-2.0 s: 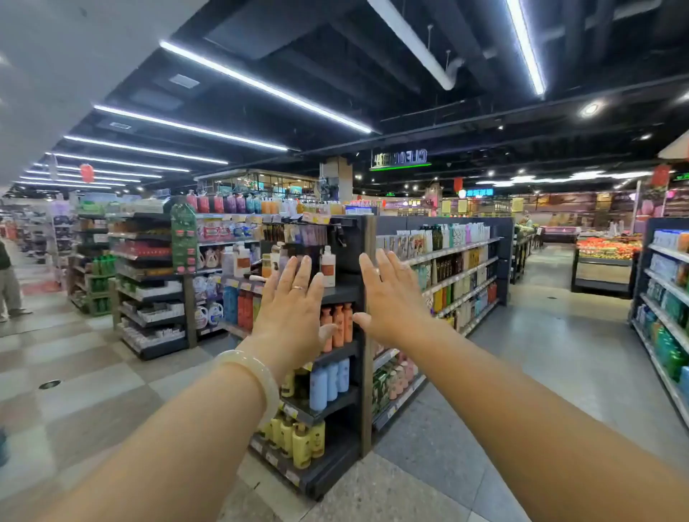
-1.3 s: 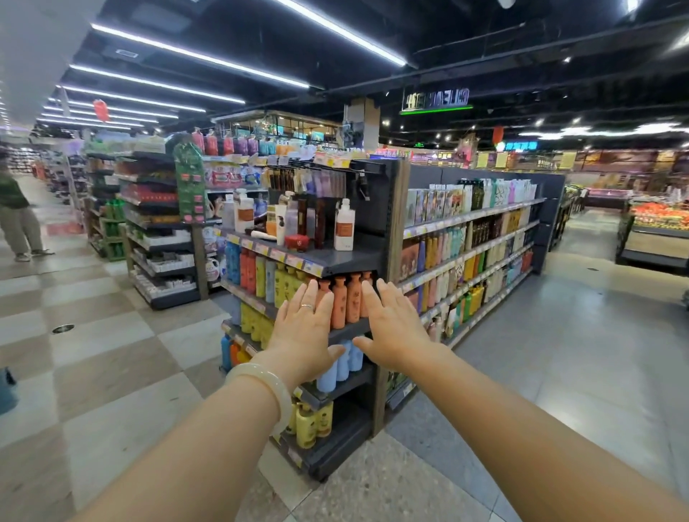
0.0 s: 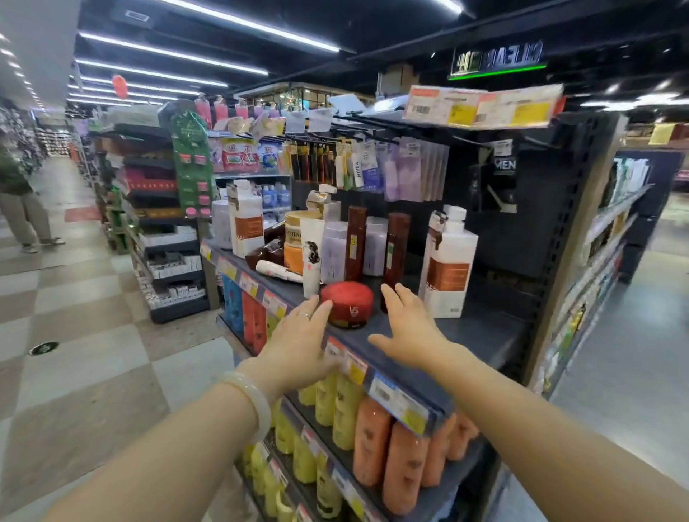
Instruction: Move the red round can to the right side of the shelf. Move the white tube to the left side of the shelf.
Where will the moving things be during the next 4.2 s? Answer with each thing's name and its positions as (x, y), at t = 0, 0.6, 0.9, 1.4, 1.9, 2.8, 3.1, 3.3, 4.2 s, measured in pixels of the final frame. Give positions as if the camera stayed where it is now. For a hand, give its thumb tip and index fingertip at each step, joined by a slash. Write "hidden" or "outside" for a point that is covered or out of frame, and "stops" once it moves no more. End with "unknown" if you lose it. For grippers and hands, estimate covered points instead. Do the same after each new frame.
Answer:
red round can: (347, 303) (343, 299) (376, 309) (430, 352) (434, 355) (428, 353) stops
white tube with black hair drawing: (312, 256) (312, 256) (312, 256) (312, 256) (312, 256) (312, 256) (312, 256) (317, 242) (322, 245)
left hand: (349, 352)/(332, 290) (335, 317)/(342, 278) (360, 330)/(380, 288) (402, 367)/(434, 321) (406, 364)/(437, 320) (382, 323)/(396, 298) (349, 296)/(359, 281) (317, 262)/(317, 259) (306, 261)/(306, 249)
right hand: (367, 331)/(383, 279) (325, 314)/(352, 268) (352, 323)/(392, 271) (405, 370)/(461, 319) (426, 391)/(466, 333) (402, 304)/(431, 279) (372, 286)/(398, 266) (340, 284)/(361, 269) (299, 274)/(302, 256)

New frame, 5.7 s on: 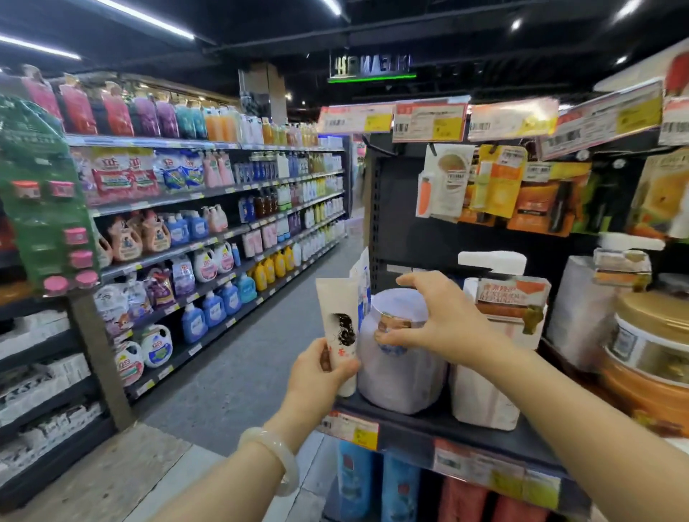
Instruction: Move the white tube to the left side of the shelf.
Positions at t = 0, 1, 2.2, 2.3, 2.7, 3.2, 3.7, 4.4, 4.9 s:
white tube with black hair drawing: (676, 453) (676, 453) (676, 453) (676, 453) (676, 453) outside outside outside (661, 382)
large white bucket-shaped jar: (401, 353) (396, 345) (523, 411) (579, 436) outside outside outside outside outside
left hand: (358, 362)/(350, 349) (357, 368)/(355, 347) (542, 512)/(493, 379) outside/(542, 397) outside outside outside/(667, 404) outside/(670, 367) outside
right hand: (381, 331)/(391, 275) (364, 331)/(424, 260) (506, 415)/(567, 331) (574, 459)/(630, 361) outside outside outside outside (682, 435)/(672, 412)

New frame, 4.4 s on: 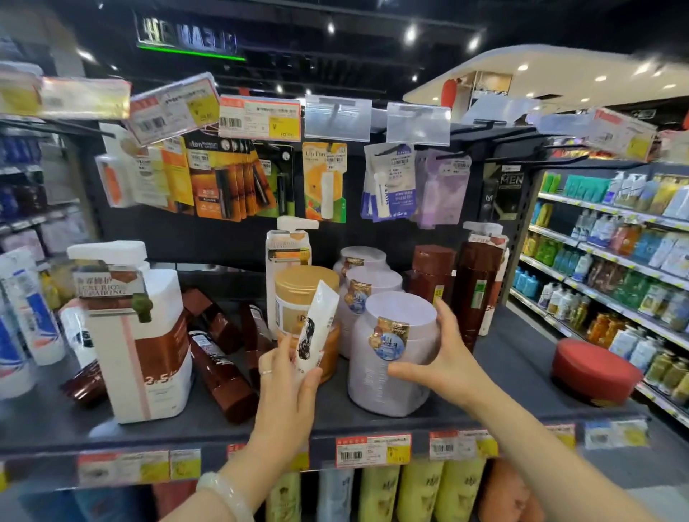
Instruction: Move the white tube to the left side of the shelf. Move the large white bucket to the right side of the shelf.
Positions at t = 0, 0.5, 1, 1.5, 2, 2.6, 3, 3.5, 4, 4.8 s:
white tube with black hair drawing: (315, 328) (288, 341) (295, 347) (293, 351) (292, 348) (270, 351) (266, 350) (264, 332) (132, 349) (127, 351)
white pump bottle with brown label: (138, 337) (138, 337) (138, 337) (138, 337) (136, 337) (155, 320) (154, 320) (128, 332) (49, 322) (57, 333)
left hand: (315, 365)/(294, 325) (300, 395)/(292, 363) (290, 419)/(280, 371) (275, 425)/(269, 376) (176, 409)/(145, 384) (194, 362)/(116, 336) (189, 365)/(116, 342) (167, 366)/(97, 344) (88, 370)/(3, 339) (101, 388)/(17, 349)
right hand: (385, 369)/(426, 296) (284, 380)/(291, 362) (286, 387)/(298, 355) (279, 404)/(295, 369) (275, 400)/(293, 360) (259, 396)/(275, 362) (258, 394)/(272, 361) (258, 373)/(272, 341) (138, 387)/(167, 363) (216, 349)/(210, 333)

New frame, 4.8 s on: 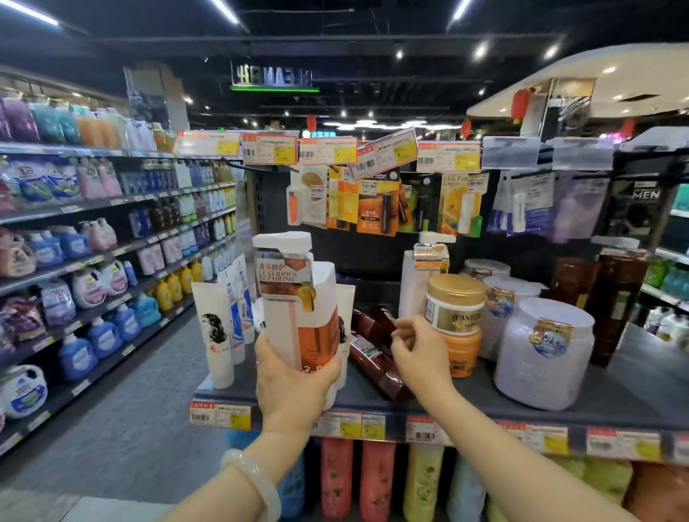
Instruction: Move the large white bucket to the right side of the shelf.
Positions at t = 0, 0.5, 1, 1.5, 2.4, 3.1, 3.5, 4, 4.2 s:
white pump bottle with brown label: (298, 314) (409, 312) (404, 302) (403, 301) (457, 312) (440, 295) (402, 285) (394, 283) (390, 284)
gold-lidded Pantene jar: (455, 303) (455, 303) (449, 300) (454, 277) (647, 358) (622, 374) stops
orange round jar: (461, 352) (461, 352) (461, 352) (461, 352) (461, 352) (461, 352) (436, 329) (441, 340) (444, 336)
left hand: (343, 354)/(284, 323) (455, 354)/(396, 325) (446, 340)/(387, 312) (439, 341)/(384, 312) (498, 347)/(435, 321) (472, 329)/(415, 301) (439, 316)/(381, 291) (433, 317)/(376, 289) (429, 317)/(373, 291)
right hand: (396, 336)/(390, 323) (468, 337)/(467, 324) (442, 301)/(483, 263) (435, 272)/(494, 231) (624, 348)/outside (497, 325)/(499, 281) (419, 325)/(455, 297) (422, 337)/(470, 299) (424, 330)/(470, 292)

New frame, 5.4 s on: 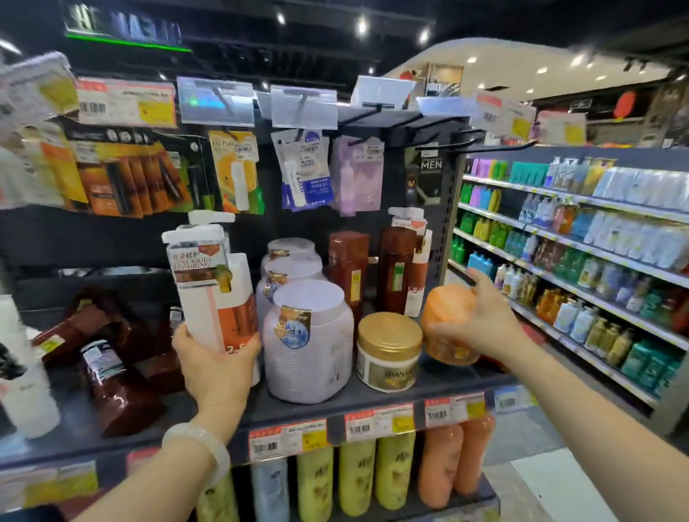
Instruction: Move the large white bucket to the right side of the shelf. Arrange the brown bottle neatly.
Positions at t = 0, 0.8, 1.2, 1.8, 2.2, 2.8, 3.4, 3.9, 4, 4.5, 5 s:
white tube with black hair drawing: (19, 371) (19, 371) (19, 371) (19, 371) (19, 371) (45, 355) (48, 354) (49, 358) (49, 358) (43, 357) outside
white pump bottle with brown label: (215, 301) (216, 305) (198, 303) (216, 312) stops
orange round jar: (452, 323) (442, 343) (442, 343) hidden hidden hidden hidden hidden hidden hidden hidden
brown bottle with yellow sticker: (67, 336) (67, 336) (67, 336) (67, 336) outside (9, 323) outside outside outside outside outside
left hand: (263, 333)/(196, 320) (263, 346)/(191, 314) (243, 350)/(165, 324) (73, 458)/(80, 399) outside (6, 378)/outside (30, 367)/outside (44, 373)/outside (42, 376)/outside outside outside
right hand: (427, 329)/(462, 267) (382, 292)/(391, 239) (220, 305)/(227, 269) (103, 422)/(107, 379) (90, 397)/(94, 354) (5, 386)/(26, 354) (2, 391)/(29, 344) (83, 370)/(91, 335) (77, 375)/(84, 337) outside/(7, 357) outside

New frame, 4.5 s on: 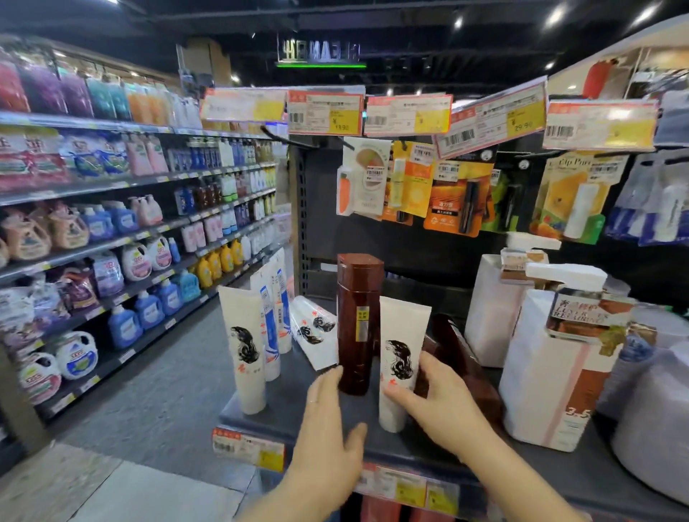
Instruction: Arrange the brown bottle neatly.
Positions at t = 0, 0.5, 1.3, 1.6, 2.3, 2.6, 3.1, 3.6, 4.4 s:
white tube with black hair drawing: (401, 361) (296, 350) (281, 358) stops
brown bottle with yellow sticker: (358, 321) (358, 321) (358, 321) (359, 309) (342, 309) stops
brown bottle: (418, 339) (418, 339) (418, 339) (383, 312) (365, 334) (372, 315) (367, 266) (379, 312) (379, 312)
brown bottle: (465, 361) (465, 361) hidden hidden hidden hidden hidden (419, 345) (430, 330)
left hand: (365, 414)/(346, 353) (289, 453)/(289, 397) (384, 389)/(330, 335) (392, 350)/(339, 315) (367, 349)/(331, 327) stops
right hand: (382, 382)/(386, 356) (276, 375)/(290, 364) (406, 327)/(407, 315) (380, 317)/(386, 308) (354, 325)/(363, 323) (359, 314)/(358, 316) (353, 328)/(356, 305) (389, 333)/(408, 311) (421, 311)/(418, 319)

